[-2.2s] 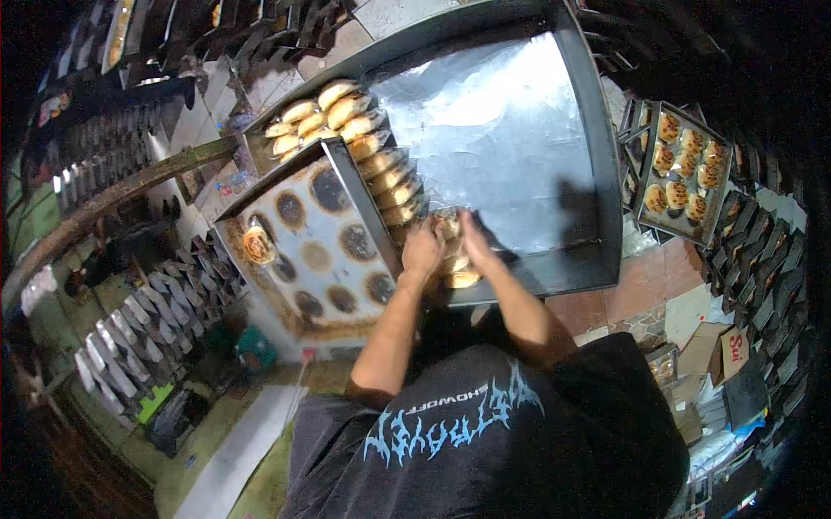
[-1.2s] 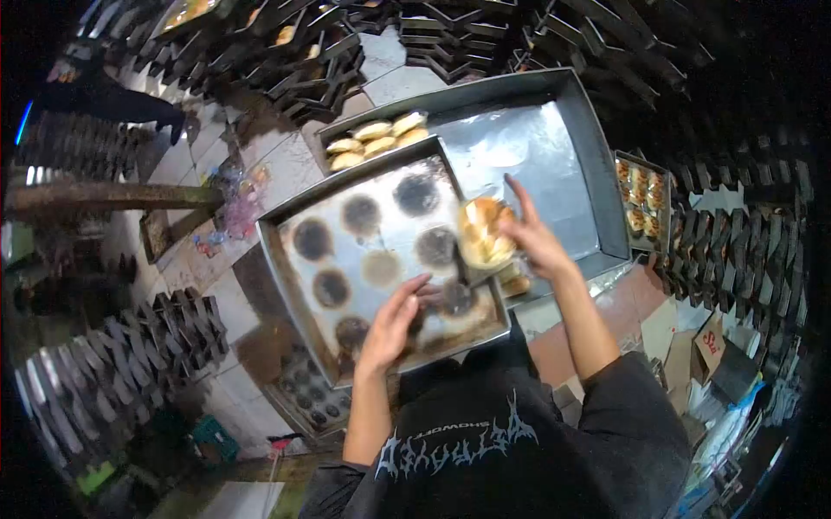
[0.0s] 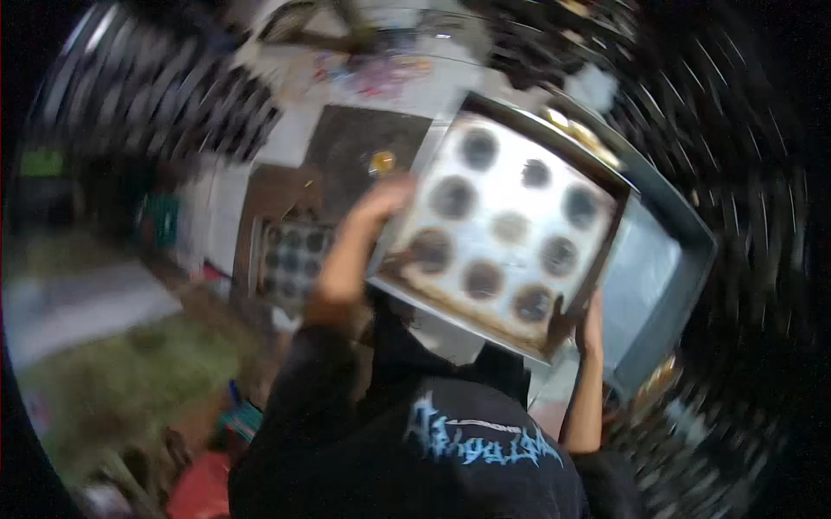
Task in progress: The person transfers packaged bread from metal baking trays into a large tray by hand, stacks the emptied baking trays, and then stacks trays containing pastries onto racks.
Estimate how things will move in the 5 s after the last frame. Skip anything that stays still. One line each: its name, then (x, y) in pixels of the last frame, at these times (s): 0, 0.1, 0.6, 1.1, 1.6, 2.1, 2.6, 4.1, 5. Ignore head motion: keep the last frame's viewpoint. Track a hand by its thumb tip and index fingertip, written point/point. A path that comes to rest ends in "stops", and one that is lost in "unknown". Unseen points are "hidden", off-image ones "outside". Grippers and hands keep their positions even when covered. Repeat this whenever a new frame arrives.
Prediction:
metal baking tray with brown marks: (506, 228) (513, 229) (289, 273) (282, 269) (288, 261) stops
metal baking tray with crumbly black marks: (655, 367) (655, 367) (655, 367) (655, 367) (655, 367) (647, 368) (642, 460) (499, 233) (499, 233)
stack of five wrapped buns: hidden hidden hidden hidden hidden hidden hidden (491, 289) (476, 202)
left hand: (412, 182)/(415, 181) (416, 201)/(412, 199) (294, 321)/(296, 322) (300, 293)/(305, 291) (384, 336)/(388, 333) (513, 379)/(503, 374) (563, 481)/(560, 466) (498, 286)/(485, 277) (464, 176)/(451, 186)
right hand: (600, 287)/(588, 277) (593, 293)/(582, 283) (285, 294)/(294, 278) (461, 389)/(473, 392) (528, 455)/(518, 459) (619, 382)/(616, 384) (611, 477)/(609, 472) (509, 289)/(522, 289) (509, 181)/(496, 192)

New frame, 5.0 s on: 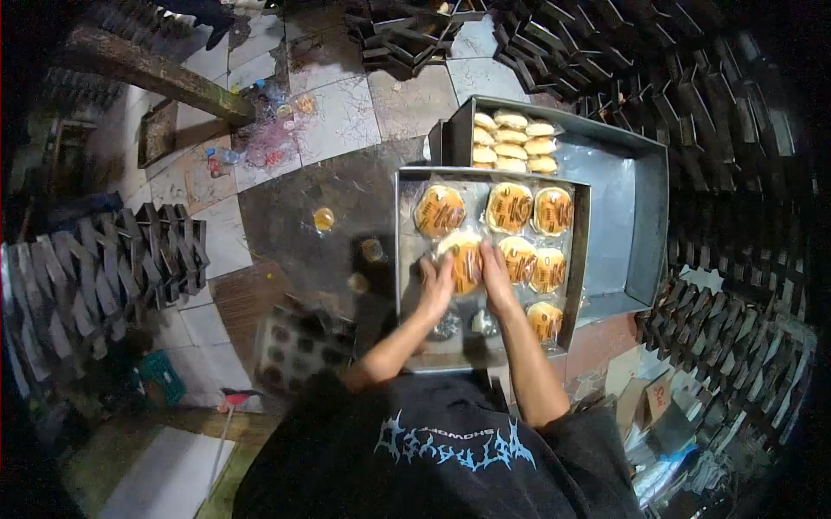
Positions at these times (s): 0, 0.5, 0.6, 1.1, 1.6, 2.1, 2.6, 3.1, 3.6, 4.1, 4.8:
stack of five wrapped buns: (462, 261) (459, 205) (462, 203) (541, 255) (540, 273) (618, 190) (572, 193) (575, 209) stops
small stack of wrapped buns: hidden hidden hidden hidden hidden hidden hidden (565, 260) (540, 248) (555, 199) (553, 315)
left hand: (445, 252)/(429, 254) (459, 184)/(433, 174) (457, 188)/(431, 177) (532, 242)/(508, 231) (541, 271)/(519, 268) (622, 156)/(616, 174) (609, 222)/(590, 210) (568, 308)/(556, 303) (532, 247)/(521, 250) (551, 185)/(531, 184) (548, 319)/(529, 301)
right hand: (488, 238)/(476, 245) (493, 194)/(491, 200) (501, 190)/(476, 189) (575, 247)/(555, 239) (575, 264)/(567, 241) (618, 163)/(607, 164) (568, 167)/(555, 180) (623, 190)/(614, 187) (566, 241)/(553, 245) (580, 188)/(572, 192) (577, 314)/(579, 303)

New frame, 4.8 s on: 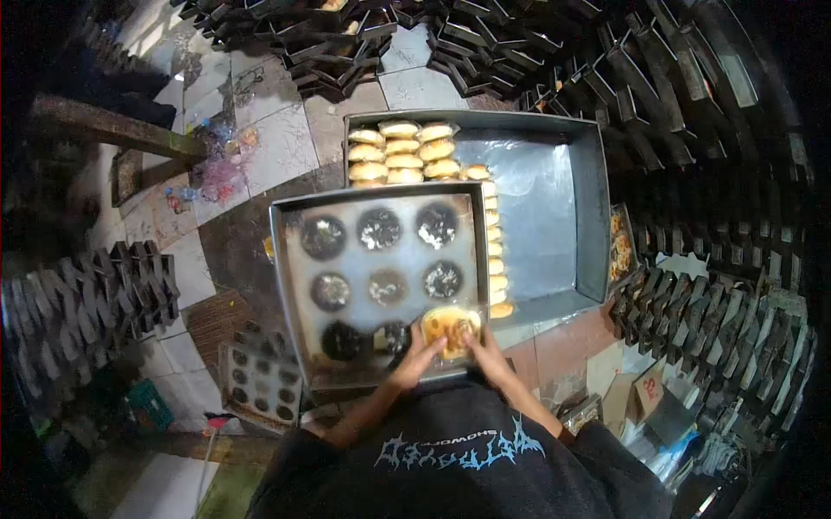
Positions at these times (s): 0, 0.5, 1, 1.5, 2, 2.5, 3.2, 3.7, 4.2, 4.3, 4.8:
metal baking tray with crumbly black marks: (383, 285) (383, 285) (383, 285) (383, 285) (383, 285) (383, 285) (414, 282) (420, 272) (409, 273) (396, 280) (409, 271)
small stack of wrapped buns: (451, 330) (456, 316) (496, 146) (475, 147) (468, 160) stops
wrapped round bun: (451, 336) (451, 336) (451, 336) (451, 336) (451, 336) (451, 336) (555, 293) (533, 297) (573, 232) (573, 232) (537, 262)
left hand: (440, 334)/(428, 316) (462, 325)/(436, 316) (489, 121)/(500, 127) (527, 176)/(509, 155) (494, 300)/(477, 279) (380, 343)/(374, 337) (466, 311)/(466, 308) (467, 314)/(449, 319) (471, 335)/(451, 347) (463, 356)/(455, 356) (490, 331)/(482, 333)
right hand: (466, 329)/(481, 314) (484, 314)/(464, 276) (508, 122)/(493, 130) (486, 130)/(480, 140) (490, 145)/(481, 142) (441, 333)/(443, 319) (551, 274)/(552, 270) (525, 287)/(525, 286) (509, 153)/(505, 148) (488, 134)/(485, 129) (532, 270)/(527, 252)

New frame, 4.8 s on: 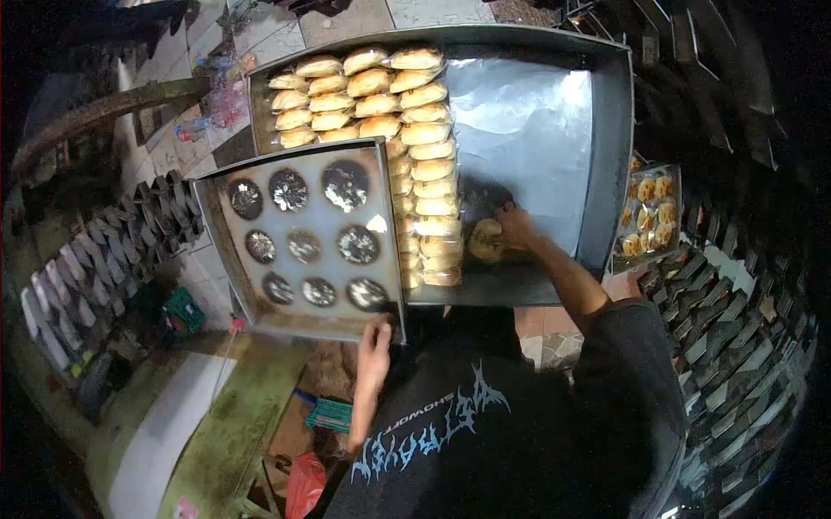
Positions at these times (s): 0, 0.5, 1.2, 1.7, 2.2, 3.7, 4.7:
metal baking tray with crumbly black marks: (304, 244) (301, 263) (316, 233) (270, 302) (246, 311) hidden (246, 307)
metal baking tray with dark marks: (648, 214) (648, 214) hidden hidden hidden (634, 292) (335, 310)
wrapped round bun: (487, 240) (478, 274) (508, 230) (508, 230) (508, 230) (508, 230) hidden
left hand: (385, 322)/(386, 316) (368, 330)/(369, 318) (206, 280)/(203, 274) (295, 350)/(295, 345) (278, 338)/(283, 339) (445, 341)/(441, 335) (261, 341)/(265, 326)
right hand: (501, 237)/(503, 211) (478, 269)/(478, 260) (431, 278)/(435, 267) (218, 335)/(221, 322) (337, 321)/(356, 311) (602, 334)/(600, 327) (427, 448)/(429, 428)

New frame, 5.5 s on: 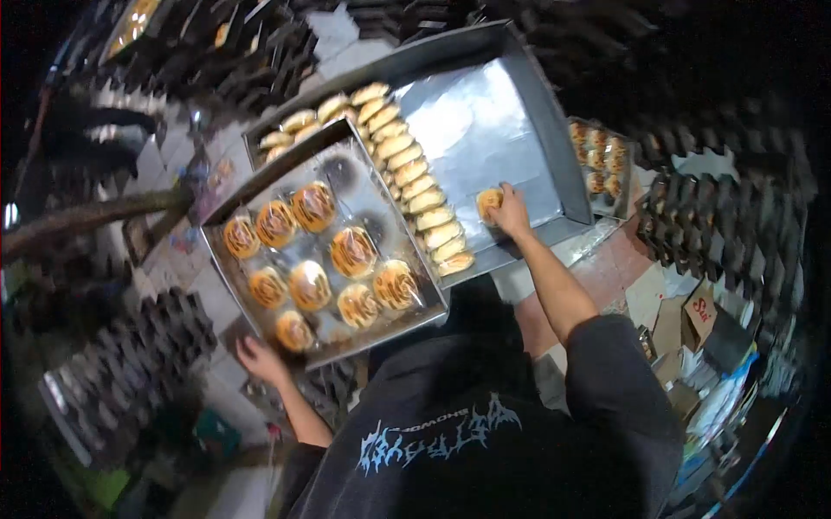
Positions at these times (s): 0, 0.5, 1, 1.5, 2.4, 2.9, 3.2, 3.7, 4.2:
wrapped round bun: (490, 204) (494, 254) (488, 251) stops
stack of wrapped buns: hidden hidden hidden (345, 305) (289, 332) (332, 257) (326, 264) (275, 205) (305, 214)
left hand: (249, 337)/(242, 339) (379, 422)/(371, 439) (352, 395)/(344, 408) (341, 314)/(337, 311) (272, 323)/(273, 322) (292, 249)/(316, 251) (293, 257)/(324, 246) (244, 197)/(266, 185) (269, 218)/(287, 206)
right hand: (489, 204)/(503, 180) (477, 237)/(485, 227) (476, 230)/(488, 231) (386, 304)/(380, 289) (281, 323)/(297, 311) (328, 235)/(350, 227) (322, 245)/(361, 229) (271, 177)/(279, 180) (301, 177)/(325, 162)

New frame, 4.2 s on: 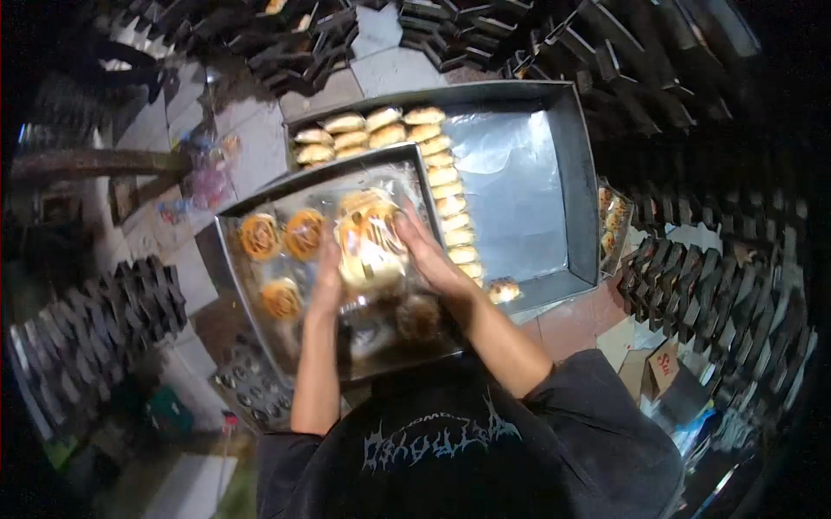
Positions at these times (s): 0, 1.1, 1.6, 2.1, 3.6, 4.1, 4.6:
stack of wrapped buns: (369, 243) (500, 229) (512, 219) (516, 226) (522, 228) (513, 239) (509, 243)
left hand: (325, 237)/(333, 221) (496, 237)/(488, 217) (502, 206)/(497, 191) (515, 191)/(487, 188) (513, 175)/(493, 187) (521, 197)/(497, 195) (527, 198)/(499, 210)
right hand: (396, 215)/(400, 192) (493, 196)/(496, 201) (496, 185)/(490, 189) (531, 240)/(530, 241) (523, 193)/(518, 192) (530, 234)/(517, 246) (519, 231)/(502, 252)

